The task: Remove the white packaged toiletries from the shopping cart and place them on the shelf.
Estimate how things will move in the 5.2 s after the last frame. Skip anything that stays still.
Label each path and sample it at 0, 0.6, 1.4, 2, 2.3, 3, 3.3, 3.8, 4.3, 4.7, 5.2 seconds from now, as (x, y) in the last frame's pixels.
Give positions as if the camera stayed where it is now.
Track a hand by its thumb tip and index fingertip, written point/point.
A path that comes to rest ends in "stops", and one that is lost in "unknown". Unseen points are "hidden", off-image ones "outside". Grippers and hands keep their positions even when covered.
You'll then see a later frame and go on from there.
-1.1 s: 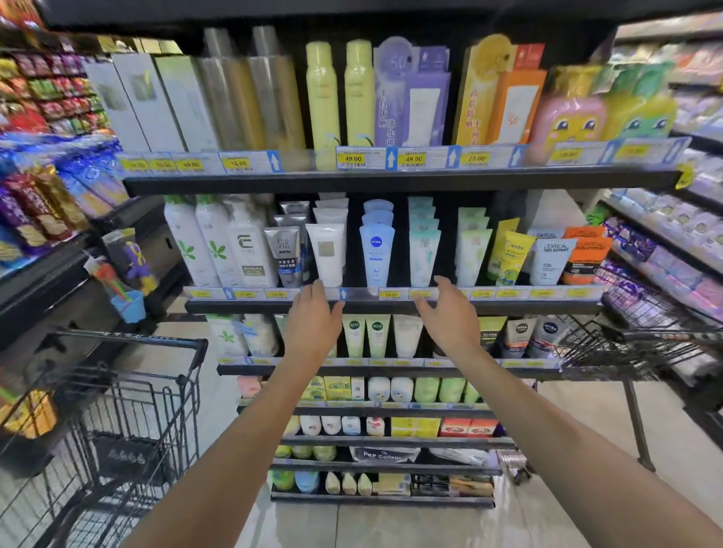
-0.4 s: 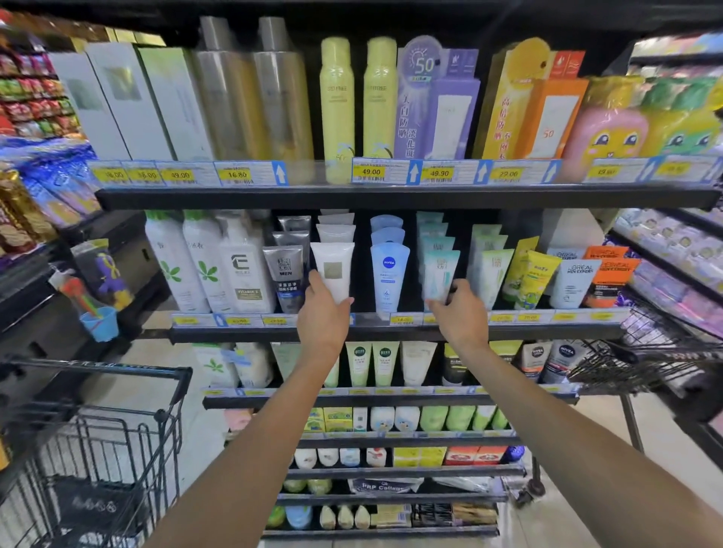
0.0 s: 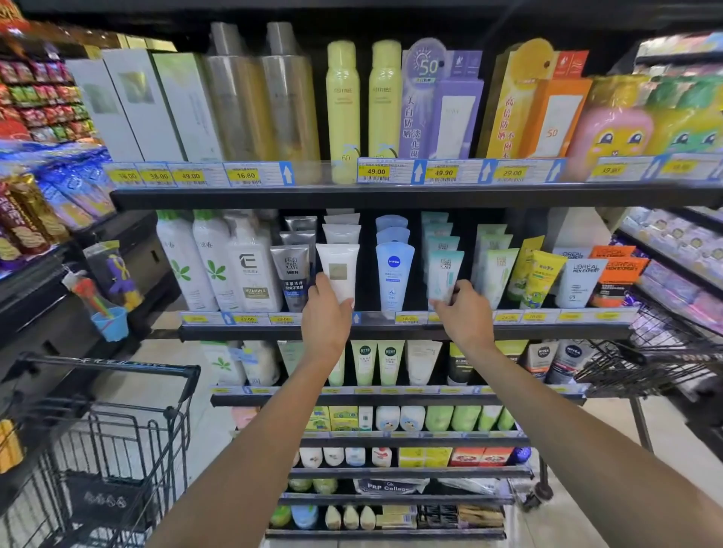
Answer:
left hand: (349, 301)/(327, 281) (310, 300)/(289, 293) (307, 298)/(278, 282) (314, 314)/(285, 297) (377, 328)/(349, 313) (530, 332)/(493, 301) (514, 300)/(475, 270) (506, 290)/(473, 270) (506, 294)/(475, 271) (518, 301)/(489, 278) (598, 308)/(586, 298)
right hand: (433, 300)/(449, 296) (398, 298)/(421, 283) (388, 301)/(401, 292) (396, 304)/(411, 288) (456, 321)/(471, 298) (609, 344)/(616, 331) (567, 305)/(574, 292) (538, 293)/(539, 285) (542, 292)/(539, 284) (581, 290)/(578, 279) (639, 284)/(651, 275)

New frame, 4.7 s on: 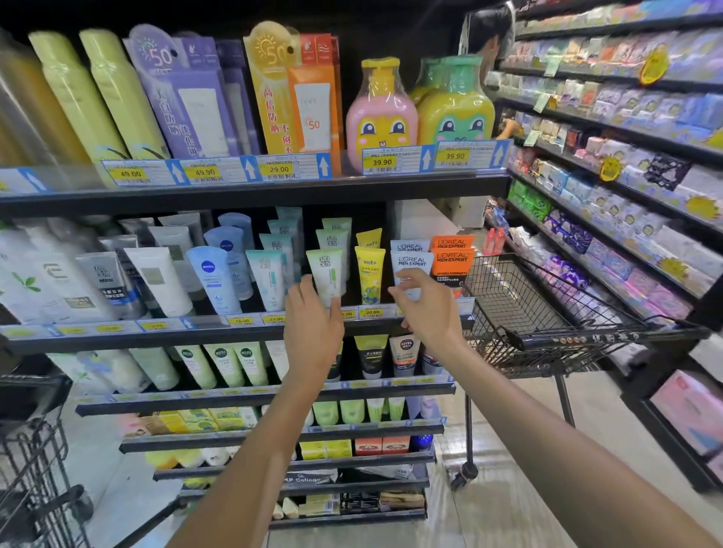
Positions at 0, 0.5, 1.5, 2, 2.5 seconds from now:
left hand: (337, 299)/(309, 277) (415, 303)/(406, 293) (422, 292)/(397, 280) (417, 347)/(405, 346) (399, 357)/(389, 337)
right hand: (395, 285)/(400, 273) (460, 276)/(480, 266) (450, 288)/(454, 274) (493, 326)/(488, 330) (437, 353)/(445, 344)

